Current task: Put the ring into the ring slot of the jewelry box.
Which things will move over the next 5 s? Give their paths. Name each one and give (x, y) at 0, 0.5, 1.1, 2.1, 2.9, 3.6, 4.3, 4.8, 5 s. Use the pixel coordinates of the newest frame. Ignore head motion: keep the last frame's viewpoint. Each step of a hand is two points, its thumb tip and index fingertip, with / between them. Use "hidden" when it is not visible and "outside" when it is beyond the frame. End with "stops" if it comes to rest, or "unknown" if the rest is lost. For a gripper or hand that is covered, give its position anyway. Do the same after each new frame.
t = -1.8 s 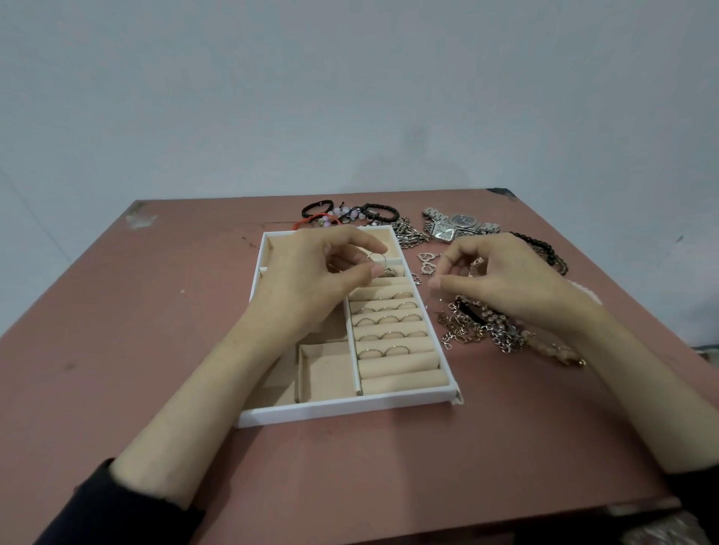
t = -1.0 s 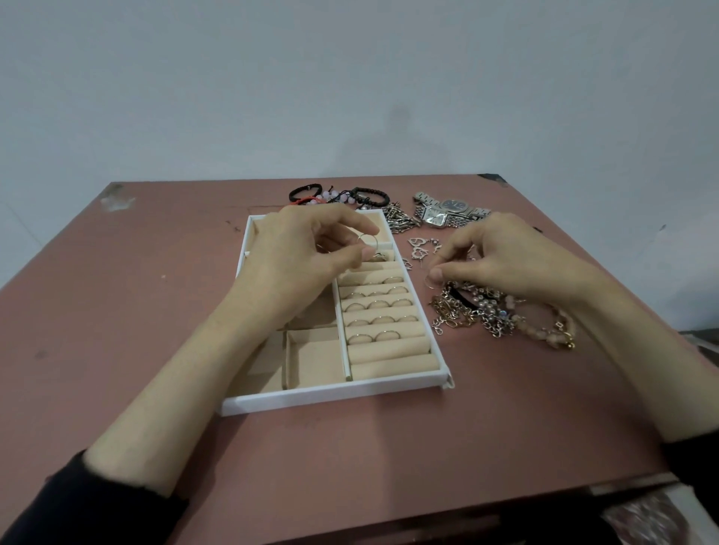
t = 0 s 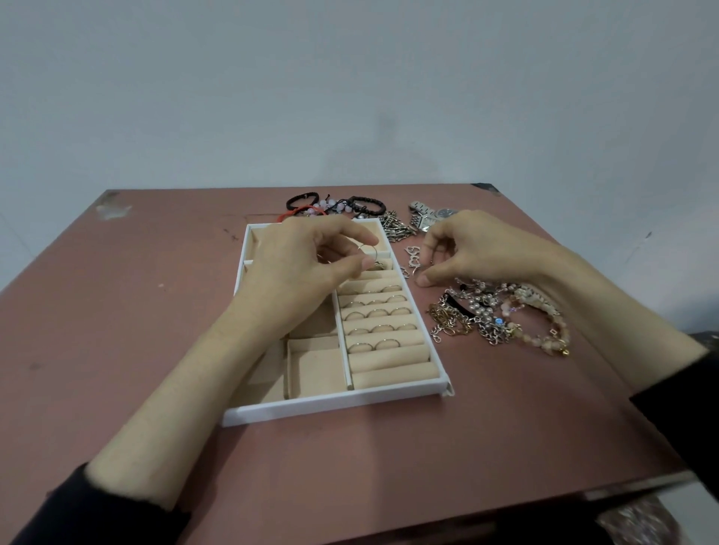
thin metal ring: (370, 254) (370, 254) (371, 258) (403, 357) (395, 363) stops
thin metal ring: (419, 275) (406, 332) (410, 342) stops
left hand: (376, 259)/(379, 243) (377, 259)/(378, 245) (375, 260)/(381, 248) (410, 353)/(417, 345) (398, 360)/(413, 360) (419, 307)/(423, 304) (447, 264)/(466, 254) (449, 276)/(462, 271) (432, 262)/(457, 262)
right hand: (412, 284)/(421, 271) (396, 338)/(411, 327) (403, 341)/(409, 340) (402, 234)/(408, 250) (407, 226)/(407, 247) (467, 187)/(458, 200) (488, 211)/(474, 213) (482, 210)/(472, 214) (470, 222)/(460, 227)

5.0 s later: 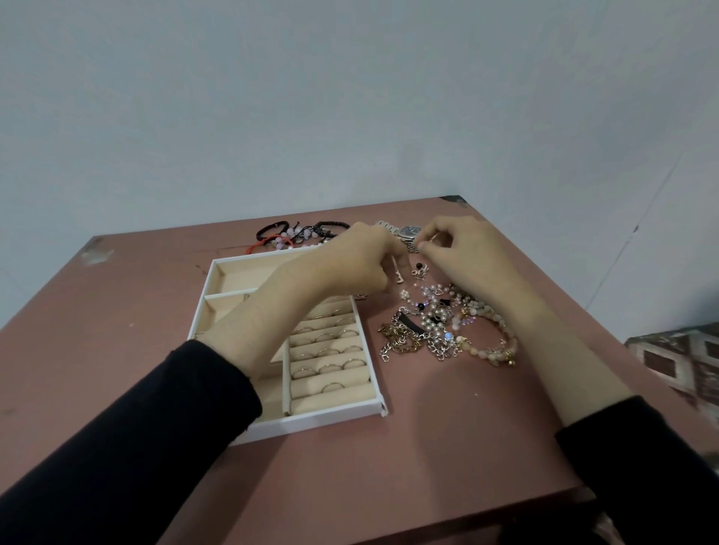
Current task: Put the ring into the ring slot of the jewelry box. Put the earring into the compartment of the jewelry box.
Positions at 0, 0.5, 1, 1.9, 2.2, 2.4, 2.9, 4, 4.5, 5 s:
silver heart earring: (397, 272) (366, 245) (367, 244) (361, 244) (263, 241) (234, 273) (226, 321) (219, 324) stops
silver heart earring: (374, 271) (374, 271) (386, 271) (398, 241) (324, 233) (256, 248) (241, 272) (225, 321) stops
left hand: (385, 282)/(410, 280) (365, 261)/(380, 252) (360, 252)/(378, 247) (366, 249)/(362, 243) (260, 234)/(258, 235) (227, 269)/(232, 268) (215, 309)/(241, 307) (193, 267)/(214, 263) (306, 243)/(321, 240) (341, 236)/(355, 240)
right hand: (421, 240)/(411, 245) (383, 275)/(394, 270) (385, 271)/(394, 278) (400, 234)/(405, 234) (323, 234)/(330, 231) (254, 247)/(260, 241) (242, 268)/(233, 264) (231, 287)/(207, 289) (368, 233)/(358, 230) (357, 288)/(358, 274)

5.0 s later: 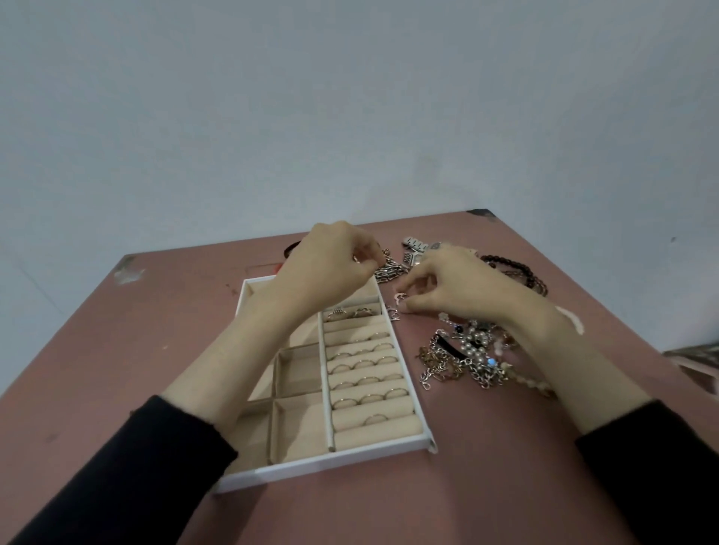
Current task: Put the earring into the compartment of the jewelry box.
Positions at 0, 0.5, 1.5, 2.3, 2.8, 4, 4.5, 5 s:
silver heart earring: (400, 299) (416, 260) (433, 246) (291, 267) (281, 284) (258, 343) hidden hidden
silver heart earring: (393, 314) (393, 314) (398, 308) (262, 303) (262, 341) (254, 347) hidden hidden
left hand: (375, 256)/(389, 260) (407, 291)/(407, 287) (412, 309)/(415, 297) (267, 300)/(265, 297) (267, 328)/(274, 323) (242, 280)/(256, 276) (385, 269)/(396, 265) (475, 282)/(453, 277)
right hand: (391, 308)/(390, 294) (417, 252)/(419, 255) (437, 235)/(436, 240) (294, 257)/(296, 262) (286, 273)/(285, 279) (272, 299)/(275, 308) (455, 254)/(441, 256) (491, 249)/(470, 249)

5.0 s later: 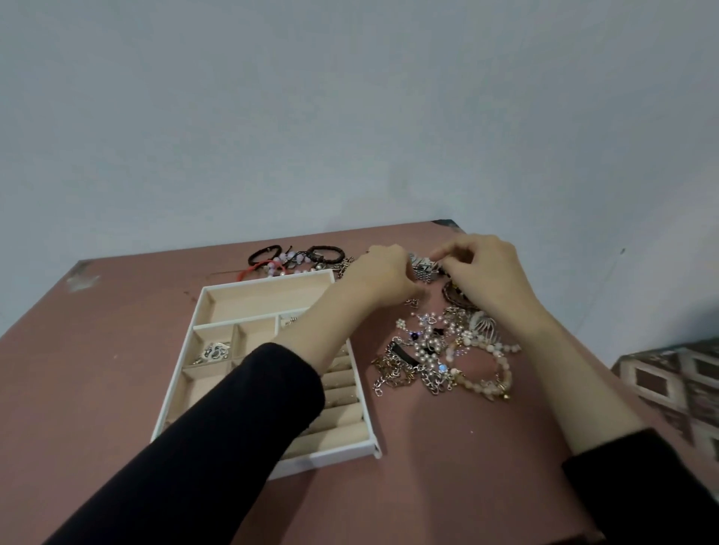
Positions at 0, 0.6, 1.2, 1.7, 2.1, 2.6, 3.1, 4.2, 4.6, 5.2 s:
black bead dangling heart earring: (413, 302) (401, 280) (384, 250) (375, 253) (350, 247) (253, 247) (240, 319) (238, 348) hidden hidden
pearl earring with black clover: (433, 326) (433, 326) (433, 326) (428, 324) (419, 274) (314, 217) (260, 266) (251, 326) (254, 343) (254, 343)
left hand: (432, 290)/(413, 285) (414, 267)/(407, 263) (383, 214)/(373, 215) (374, 225)/(364, 224) (348, 222)/(339, 223) (255, 220)/(242, 220) (251, 288)/(239, 289) (211, 296)/(228, 291) (210, 295)/(227, 290) (311, 280)/(328, 274)
right hand: (447, 258)/(427, 258) (442, 264)/(422, 263) (423, 306)/(407, 306) (425, 316)/(431, 323) (426, 246)/(423, 253) (324, 182)/(319, 187) (258, 228)/(254, 233) (240, 302)/(238, 307) (239, 307)/(240, 316) (402, 260)/(393, 262)

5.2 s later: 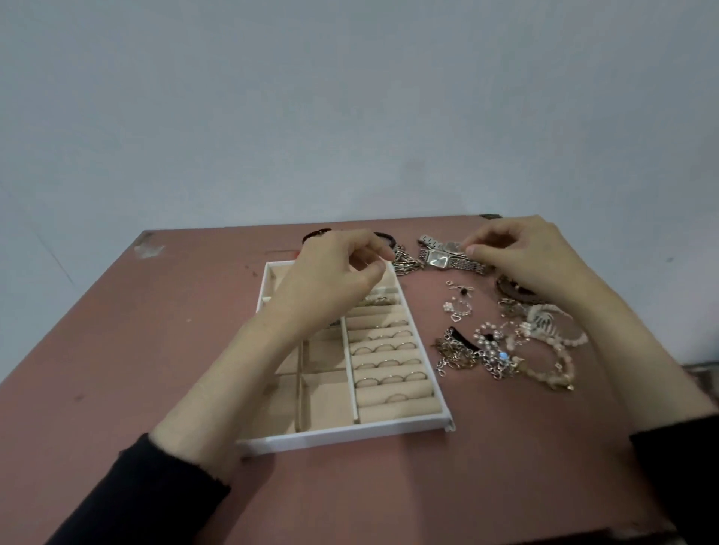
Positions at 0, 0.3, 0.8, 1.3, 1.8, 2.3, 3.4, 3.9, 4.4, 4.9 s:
black bead dangling heart earring: (463, 293) (463, 293) (476, 289) (479, 272) (499, 246) (510, 239) (397, 210) (334, 236) (330, 246) (310, 286)
pearl earring with black clover: (489, 335) (489, 335) (489, 335) (489, 335) (489, 335) (490, 331) (344, 221) (312, 281) (319, 313) (318, 318)
left hand: (383, 260)/(398, 256) (430, 283)/(448, 277) (441, 284)/(451, 280) (432, 286)/(448, 284) (457, 310)/(461, 308) (496, 325)/(489, 320) (340, 178)/(345, 181) (306, 254)/(310, 253) (320, 290)/(324, 295) (264, 261)/(286, 254)
right hand: (465, 249)/(458, 250) (487, 268)/(467, 267) (459, 283)/(464, 285) (468, 261)/(466, 269) (480, 238)/(483, 245) (496, 234)/(500, 239) (400, 209)/(402, 210) (350, 226)/(350, 226) (347, 231)/(347, 231) (319, 280)/(323, 284)

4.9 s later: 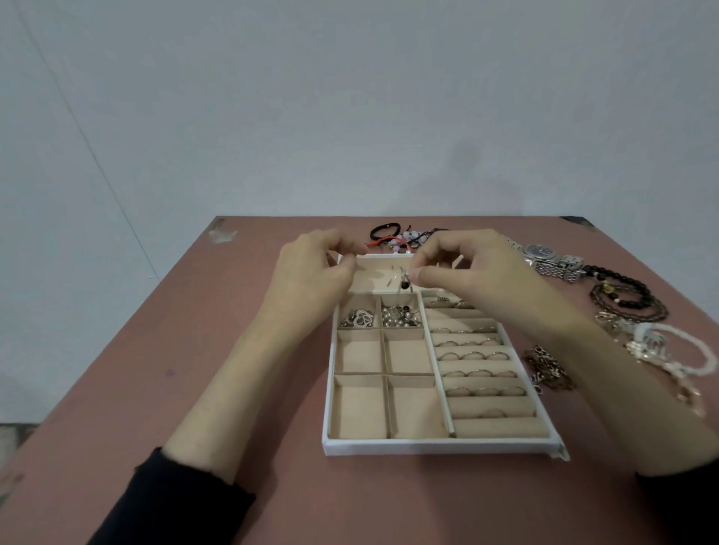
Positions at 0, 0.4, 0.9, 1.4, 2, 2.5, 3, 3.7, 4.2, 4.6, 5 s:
black bead dangling heart earring: (403, 283) (407, 315) (409, 317) hidden hidden hidden hidden hidden hidden hidden hidden
beaded flower hoop earring: hidden hidden hidden (548, 311) (578, 271) (611, 251) (608, 251) (539, 254) (398, 282) (394, 292) (375, 312)
beaded flower hoop earring: hidden hidden hidden hidden (636, 355) (618, 343) (570, 311) (489, 258) (365, 322) (359, 360) (353, 362)
left hand: (345, 253)/(366, 247) (352, 251)/(368, 247) (405, 256)/(424, 250) (534, 278)/(550, 279) (595, 326)/(611, 335) (621, 339)/(601, 332) (611, 304)/(610, 303) (491, 239)/(500, 239) (369, 305)/(375, 298) (366, 339)/(381, 341) (346, 258)/(353, 252)
right hand: (406, 277)/(411, 282) (403, 298)/(405, 303) (448, 266)/(440, 268) (548, 314)/(539, 306) (591, 267)/(587, 268) (632, 248)/(626, 251) (627, 250)/(620, 250) (555, 251)/(554, 252) (405, 275)/(406, 274) (402, 282)/(399, 282) (382, 303)/(380, 305)

